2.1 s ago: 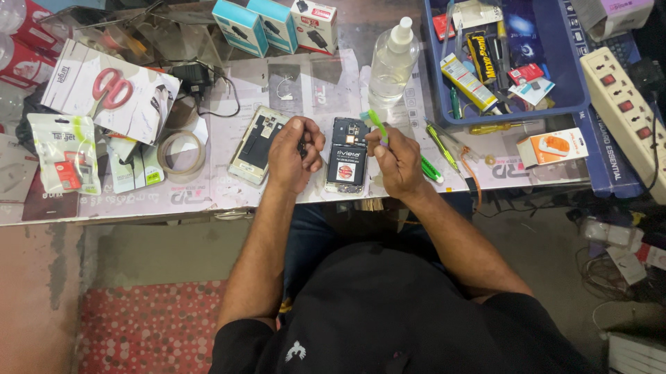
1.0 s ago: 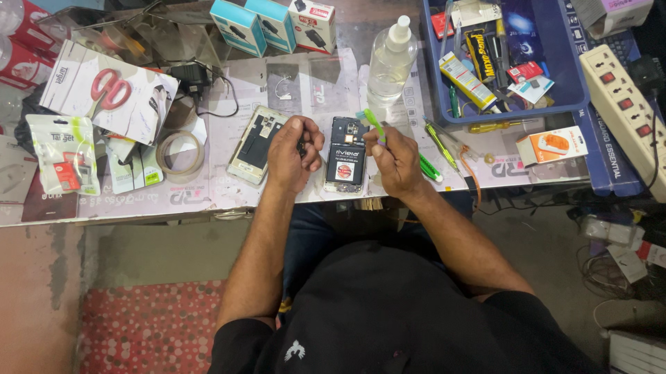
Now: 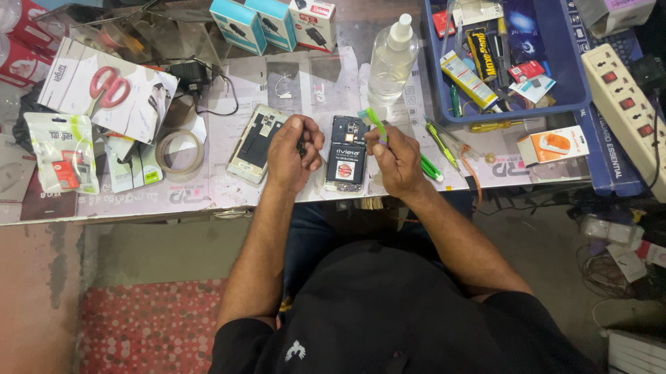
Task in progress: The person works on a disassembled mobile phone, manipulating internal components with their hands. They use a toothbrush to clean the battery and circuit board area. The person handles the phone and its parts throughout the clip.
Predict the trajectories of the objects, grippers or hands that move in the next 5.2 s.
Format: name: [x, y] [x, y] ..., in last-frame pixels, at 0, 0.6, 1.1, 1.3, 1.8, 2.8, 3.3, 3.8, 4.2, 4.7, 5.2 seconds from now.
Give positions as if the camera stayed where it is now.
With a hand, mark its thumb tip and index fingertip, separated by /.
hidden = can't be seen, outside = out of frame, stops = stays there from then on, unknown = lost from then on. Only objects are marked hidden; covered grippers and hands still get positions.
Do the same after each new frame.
green and purple toothbrush: [384, 137] [384, 137] [384, 138] [384, 137] [375, 151] [368, 156] [377, 160] [357, 169] [426, 155] [423, 145] [420, 136]
small black circuit board: [302, 148] [302, 148] [302, 147] [302, 147] [324, 133] [343, 154] [325, 148] [318, 148] [312, 148] [313, 153] [318, 156]
left hand: [294, 117]/[312, 128] [295, 118]/[312, 129] [295, 118]/[312, 129] [294, 118]/[312, 128] [315, 111]/[338, 120] [332, 117]/[371, 145] [320, 127]/[339, 145] unknown
right hand: [376, 144]/[368, 134] [377, 145]/[369, 136] [376, 145]/[368, 136] [377, 145]/[369, 136] [387, 159]/[383, 134] [399, 170]/[377, 160] [405, 177]/[388, 161] [380, 185]/[361, 165] [442, 162]/[428, 140] [446, 151]/[427, 136] [424, 155]/[427, 148]

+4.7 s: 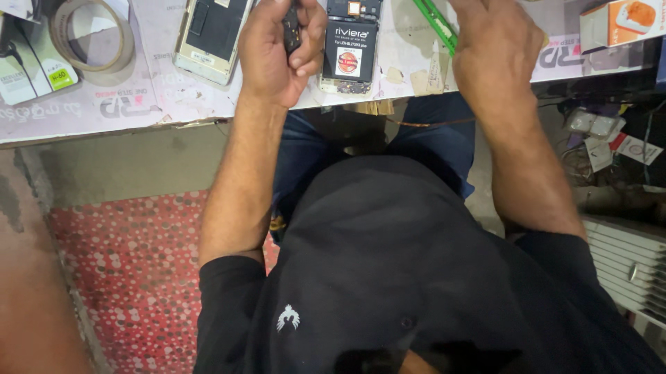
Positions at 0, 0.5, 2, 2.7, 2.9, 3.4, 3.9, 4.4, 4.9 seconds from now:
green and purple toothbrush: [461, 12] outside [419, 17] stops
small black circuit board: [291, 29] [298, 36] [309, 41] [321, 50] stops
green utility knife: [438, 23] [438, 23] [455, 41] [394, 47] [395, 45] [396, 46] [394, 52] [390, 58] [389, 59]
left hand: outside/[306, 14] outside/[322, 1] outside/[331, 13] [327, 3]/[354, 7] outside/[353, 7] outside/[351, 9] stops
right hand: [478, 25]/[456, 0] [444, 33]/[450, 21] [431, 34]/[432, 7] [360, 48]/[359, 31] [363, 46]/[363, 29] [363, 45]/[363, 33] [359, 48]/[362, 36] [357, 55]/[359, 42] [354, 54]/[357, 43]

